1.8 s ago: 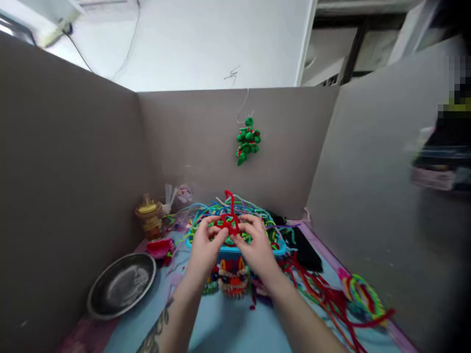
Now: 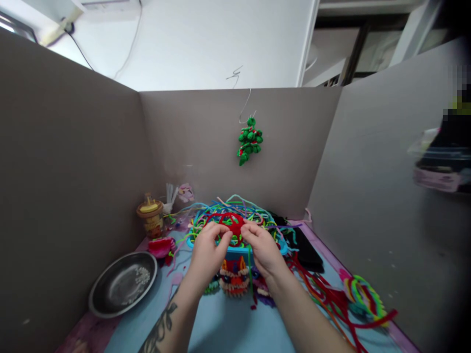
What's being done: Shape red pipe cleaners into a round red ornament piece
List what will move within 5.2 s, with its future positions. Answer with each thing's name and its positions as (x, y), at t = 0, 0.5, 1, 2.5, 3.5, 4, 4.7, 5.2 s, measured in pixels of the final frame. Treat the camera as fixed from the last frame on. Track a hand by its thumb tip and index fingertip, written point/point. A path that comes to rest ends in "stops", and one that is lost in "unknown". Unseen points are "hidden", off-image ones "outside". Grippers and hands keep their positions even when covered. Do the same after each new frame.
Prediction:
red pipe cleaner ornament: (236, 225) (240, 222) (234, 223) (235, 228) (234, 229) (234, 228) (232, 230) (230, 234)
left hand: (229, 232)/(231, 239) (230, 231)/(231, 230) (234, 231)/(231, 219) (235, 240)/(239, 228) (236, 239)/(224, 211) (233, 235)/(229, 217) (221, 223)/(218, 225) (219, 223)/(219, 231)

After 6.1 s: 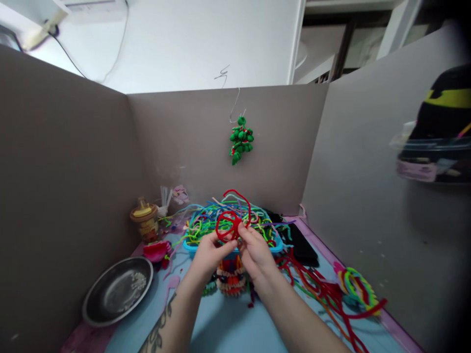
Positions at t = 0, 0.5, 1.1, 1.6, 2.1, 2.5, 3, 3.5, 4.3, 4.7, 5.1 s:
red pipe cleaner ornament: (230, 227) (229, 227) (233, 223) (227, 234) (226, 243) (231, 231) (232, 227) (232, 225) (230, 228) (233, 231) (231, 226)
left hand: (238, 242)/(235, 241) (236, 239)/(233, 240) (223, 230)/(223, 233) (215, 229)/(217, 236) (218, 237)/(219, 238) (218, 225)/(216, 221) (232, 234)/(230, 221) (225, 230)/(223, 222) (228, 232)/(222, 229) (230, 233)/(228, 230) (233, 234)/(229, 231)
right hand: (237, 223)/(239, 227) (237, 226)/(239, 224) (241, 222)/(239, 223) (231, 237)/(231, 241) (233, 250)/(236, 254) (236, 234)/(237, 236) (234, 229)/(234, 236) (242, 225)/(246, 219) (236, 233)/(235, 231) (233, 238)/(235, 238) (235, 231)/(237, 231)

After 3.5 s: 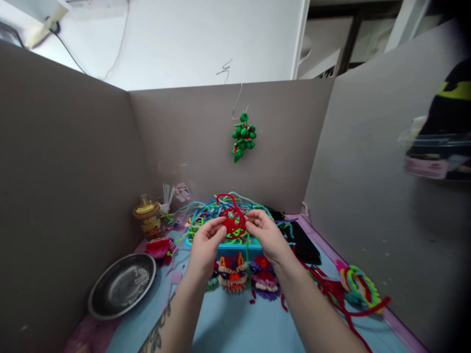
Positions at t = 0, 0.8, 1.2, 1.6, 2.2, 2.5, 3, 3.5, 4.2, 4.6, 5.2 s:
red pipe cleaner ornament: (234, 223) (232, 225) (235, 229) (233, 223) (230, 226) (228, 226) (241, 238) (227, 229) (229, 232) (226, 227) (224, 224)
left hand: (228, 227)/(225, 219) (231, 229)/(224, 226) (232, 230)/(230, 227) (235, 232)/(231, 228) (234, 237)/(230, 231) (233, 236)/(227, 229) (244, 254)/(240, 243) (227, 237)/(219, 227) (228, 243)/(223, 231) (225, 236)/(217, 226) (224, 234)/(215, 225)
right hand: (244, 223)/(248, 217) (238, 230)/(237, 229) (236, 236)/(237, 236) (237, 228)/(240, 228) (232, 231)/(237, 227) (238, 227)/(243, 222) (255, 217)/(255, 207) (256, 219)/(253, 219) (235, 235)/(236, 234) (234, 234)/(239, 210) (240, 232)/(240, 227)

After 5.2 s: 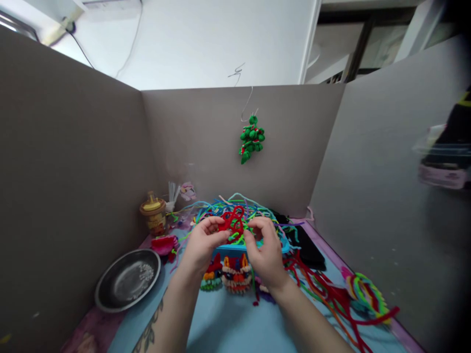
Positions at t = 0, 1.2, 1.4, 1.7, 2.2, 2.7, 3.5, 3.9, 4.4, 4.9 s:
red pipe cleaner ornament: (232, 224) (235, 228) (234, 225) (233, 225) (232, 225) (234, 226) (234, 226) (233, 224) (230, 225) (222, 220)
left hand: (232, 233)/(223, 224) (239, 241)/(232, 230) (236, 236)/(229, 226) (236, 237)/(229, 227) (235, 236)/(226, 226) (243, 239)/(237, 229) (240, 237)/(237, 229) (237, 235)/(233, 227) (236, 232)/(232, 225) (224, 224)/(219, 221)
right hand: (248, 232)/(248, 228) (246, 231)/(247, 219) (235, 249)/(236, 250) (230, 249)/(225, 254) (223, 284)/(224, 282) (245, 230)/(241, 230) (244, 232)/(240, 235) (243, 232)/(236, 230) (242, 236)/(232, 230) (231, 251)/(226, 252)

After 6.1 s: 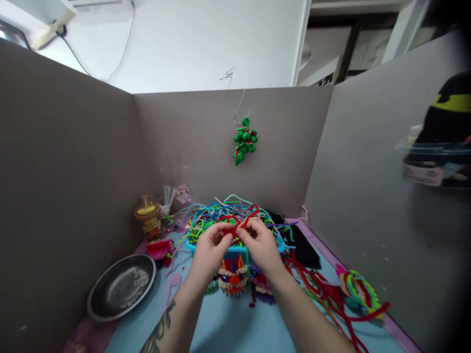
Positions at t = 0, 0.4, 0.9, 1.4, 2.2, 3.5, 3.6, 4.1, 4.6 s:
left hand: (235, 233)/(234, 228) (232, 233)/(232, 219) (227, 229)/(222, 213) (229, 229)/(226, 219) (228, 230)/(226, 221) (223, 228)/(221, 214) (222, 228)/(220, 215) (234, 237)/(226, 218) (231, 236)/(222, 218)
right hand: (240, 228)/(244, 237) (235, 231)/(237, 237) (238, 227)/(242, 233) (234, 230)/(235, 233) (237, 227)/(243, 237) unknown

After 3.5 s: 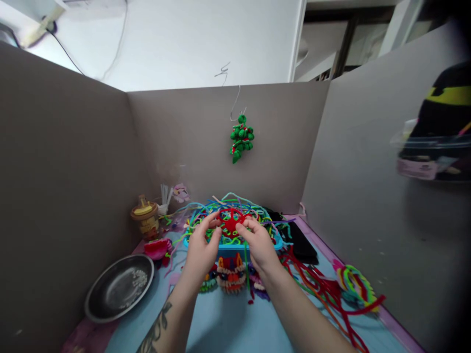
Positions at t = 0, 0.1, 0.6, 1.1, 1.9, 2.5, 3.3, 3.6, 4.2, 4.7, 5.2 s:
red pipe cleaner ornament: (230, 223) (230, 222) (228, 227) (224, 229) (224, 231) (226, 234) (226, 233) (226, 229) (223, 224) (221, 225) (224, 226)
left hand: (220, 227)/(218, 213) (219, 227)/(217, 214) (231, 235)/(223, 217) (227, 235)/(219, 217) (226, 234)/(218, 218) (229, 239)/(221, 221) (230, 242)/(223, 223) (228, 236)/(219, 219) (227, 231)/(217, 216) (224, 229)/(213, 215) (229, 232)/(218, 217)

